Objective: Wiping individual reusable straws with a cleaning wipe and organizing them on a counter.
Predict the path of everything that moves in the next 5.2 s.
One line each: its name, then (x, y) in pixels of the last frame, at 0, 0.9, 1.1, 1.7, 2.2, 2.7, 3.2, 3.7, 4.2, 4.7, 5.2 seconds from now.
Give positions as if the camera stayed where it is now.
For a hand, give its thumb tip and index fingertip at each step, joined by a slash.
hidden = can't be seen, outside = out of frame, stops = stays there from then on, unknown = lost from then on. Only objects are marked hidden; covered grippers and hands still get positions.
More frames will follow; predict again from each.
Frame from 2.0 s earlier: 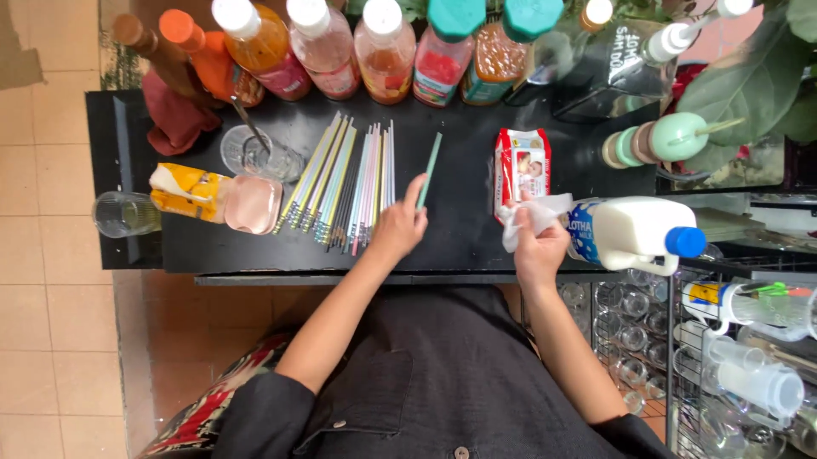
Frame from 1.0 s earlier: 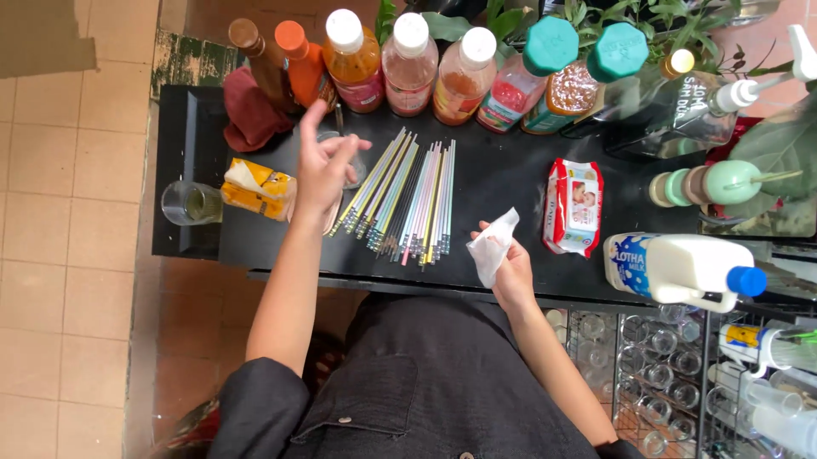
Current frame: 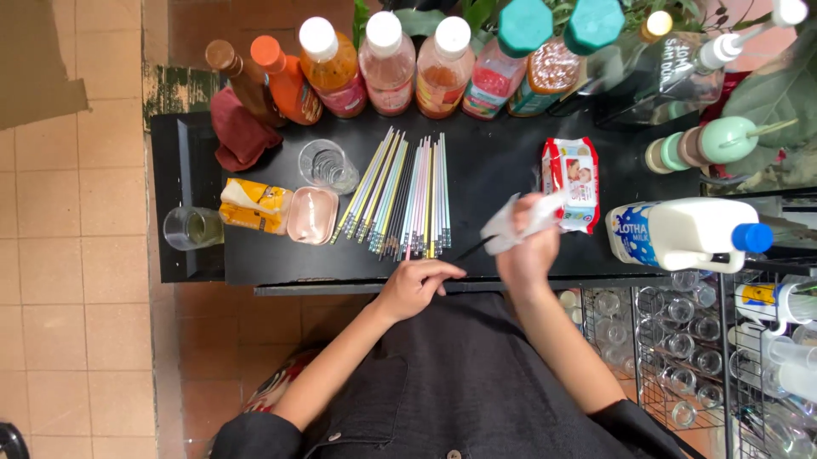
white cleaning wipe: (517, 222) (526, 230) (467, 251) (440, 256) (491, 238) (555, 228) (536, 224) (476, 238) (463, 235) (487, 230) (535, 221)
black straw: (492, 238) (500, 245) (509, 235) (489, 232) (488, 241) (509, 249) (500, 243) (490, 234) (484, 232) (493, 240) (511, 235)
left hand: (443, 273)/(460, 269) (437, 281)/(451, 279) (436, 274)/(449, 273) (417, 275)/(431, 276) (422, 273)/(436, 274) (442, 279)/(456, 279) (437, 277)/(449, 276) (429, 277)/(440, 279) (422, 270)/(434, 271) (443, 269)/(454, 269) (468, 265)/(478, 266)
right hand: (533, 204)/(526, 203) (612, 206)/(557, 237) (544, 225)/(496, 254) (508, 228)/(473, 257) (564, 224)/(516, 246) (651, 215)/(588, 238) (625, 204)/(574, 232) (537, 203)/(511, 239) (523, 203)/(498, 238) (551, 229)/(491, 213) (552, 207)/(534, 205)

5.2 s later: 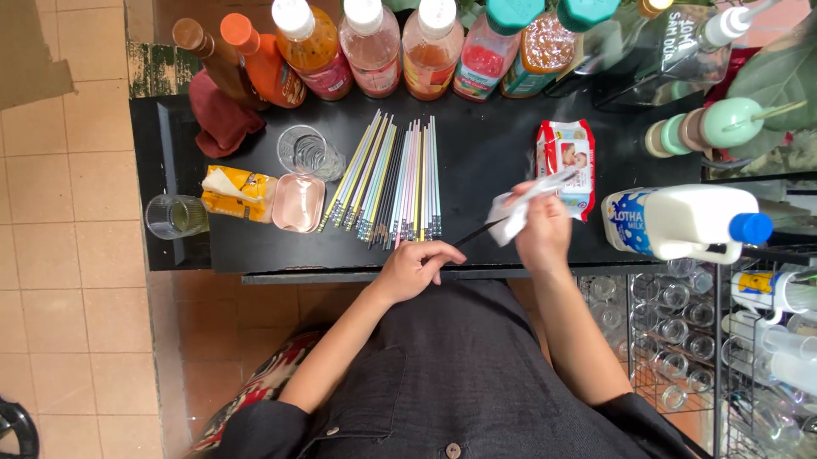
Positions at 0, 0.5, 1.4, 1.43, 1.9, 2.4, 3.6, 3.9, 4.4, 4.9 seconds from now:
white cleaning wipe: (521, 208) (556, 206) (485, 219) (483, 219) stops
black straw: (497, 222) (453, 197) (441, 173) stops
yellow and lilac straw pair: (350, 171) (350, 171) (350, 171) (350, 171) (350, 171) (338, 173) (334, 174) (198, 164) (247, 181) (286, 144)
left hand: (451, 255)/(461, 256) (458, 234)/(460, 224) (338, 204)/(329, 195) (337, 205)/(328, 196) (339, 209)/(331, 211) (348, 219)/(337, 216) (328, 232)/(320, 234) (190, 225)/(179, 220) (226, 204)/(216, 207) (278, 190)/(268, 180)
right hand: (538, 193)/(520, 191) (567, 193)/(552, 186) (488, 209)/(473, 210) (487, 209)/(474, 210) (483, 211)/(473, 210) stops

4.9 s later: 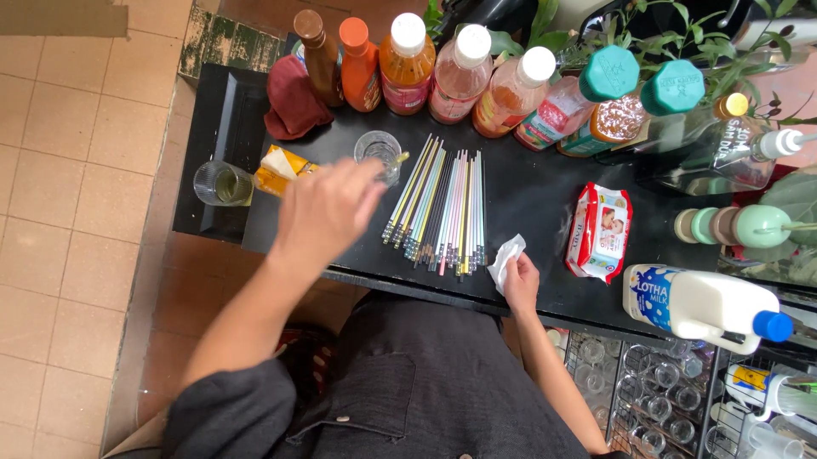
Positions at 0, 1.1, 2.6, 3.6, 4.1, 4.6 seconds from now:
blue and yellow straw pair: (410, 187) (413, 185) (340, 185) (385, 135) stops
lilac and black straw pair: hidden hidden (415, 182) (415, 182) (420, 181) (334, 182)
left hand: (383, 193)/(376, 182) (392, 232)/(381, 224) (292, 222)/(275, 223) (399, 229)/(390, 220) (391, 220)/(381, 220) (257, 237)/(247, 225)

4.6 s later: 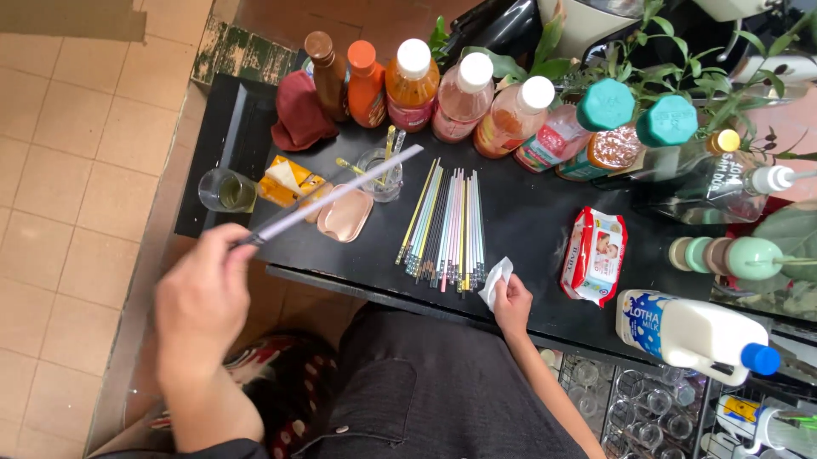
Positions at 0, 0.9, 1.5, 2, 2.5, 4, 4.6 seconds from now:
black straw: (484, 228) (484, 228) (484, 228) (523, 238) stops
lilac and black straw pair: (332, 198) (392, 163) (392, 163) (392, 163) (392, 163) hidden hidden
yellow and pale pink straw pair: (417, 212) (417, 212) (422, 206) (435, 207) (425, 204) (397, 182) (397, 182)
left hand: (251, 249)/(242, 236) (410, 248)/(401, 250) (410, 253)/(399, 252) (418, 248)/(411, 250) (412, 248)/(404, 248) (408, 245)/(405, 243) (414, 248)/(408, 247)

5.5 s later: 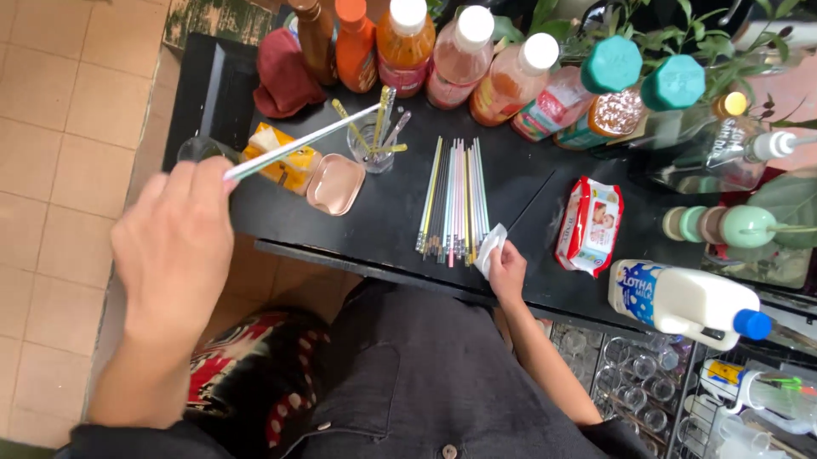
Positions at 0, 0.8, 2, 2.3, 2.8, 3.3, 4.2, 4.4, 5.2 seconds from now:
mint and pink straw pair: (303, 142) (393, 141) (393, 141) (393, 141) (393, 141) (393, 141) (393, 141) (393, 141) hidden
yellow and pale blue straw pair: (429, 195) (429, 195) (283, 158) (316, 162) (369, 124) (369, 124) (369, 124) (369, 124) hidden
pair of black straws: hidden (436, 206) (436, 206) (436, 206) (436, 206) (431, 193) (379, 221) (301, 152) (364, 153)
left hand: (233, 185)/(226, 184) (418, 223)/(412, 220) (208, 206)/(218, 195) (277, 175)/(270, 166) (438, 234)/(434, 235) (423, 232)/(410, 227) (377, 254)/(386, 248) (308, 218)/(318, 215) (383, 167)/(379, 131)

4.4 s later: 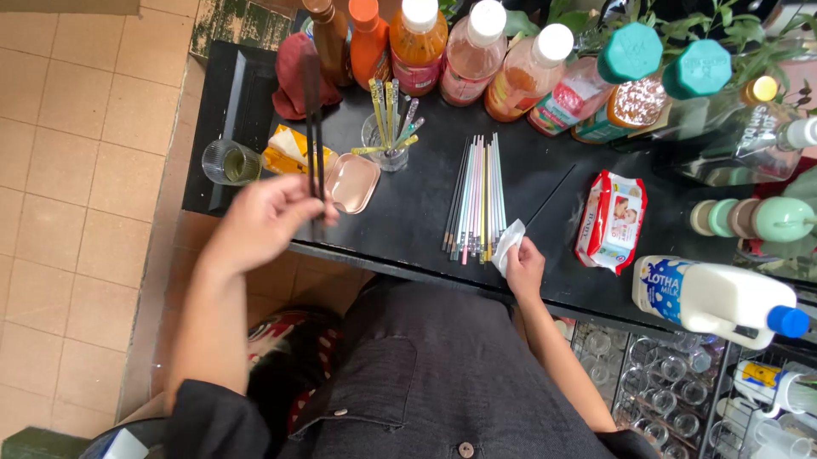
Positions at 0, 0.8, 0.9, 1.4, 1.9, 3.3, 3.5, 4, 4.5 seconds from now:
pair of black straws: (314, 140) (376, 138) (384, 138) (384, 138) (384, 138) (384, 138) (384, 138) hidden hidden
pair of black straws: (454, 195) (454, 195) (454, 195) (453, 185) (448, 185) (291, 159) (304, 144) (373, 123) (373, 123)
left hand: (323, 206)/(333, 203) (393, 150)/(389, 113) (453, 224)/(451, 215) (442, 228)/(433, 223) (448, 231)/(432, 222) (262, 181)/(265, 167) (250, 155)/(250, 141) (437, 231)/(433, 231) (457, 234)/(442, 224)

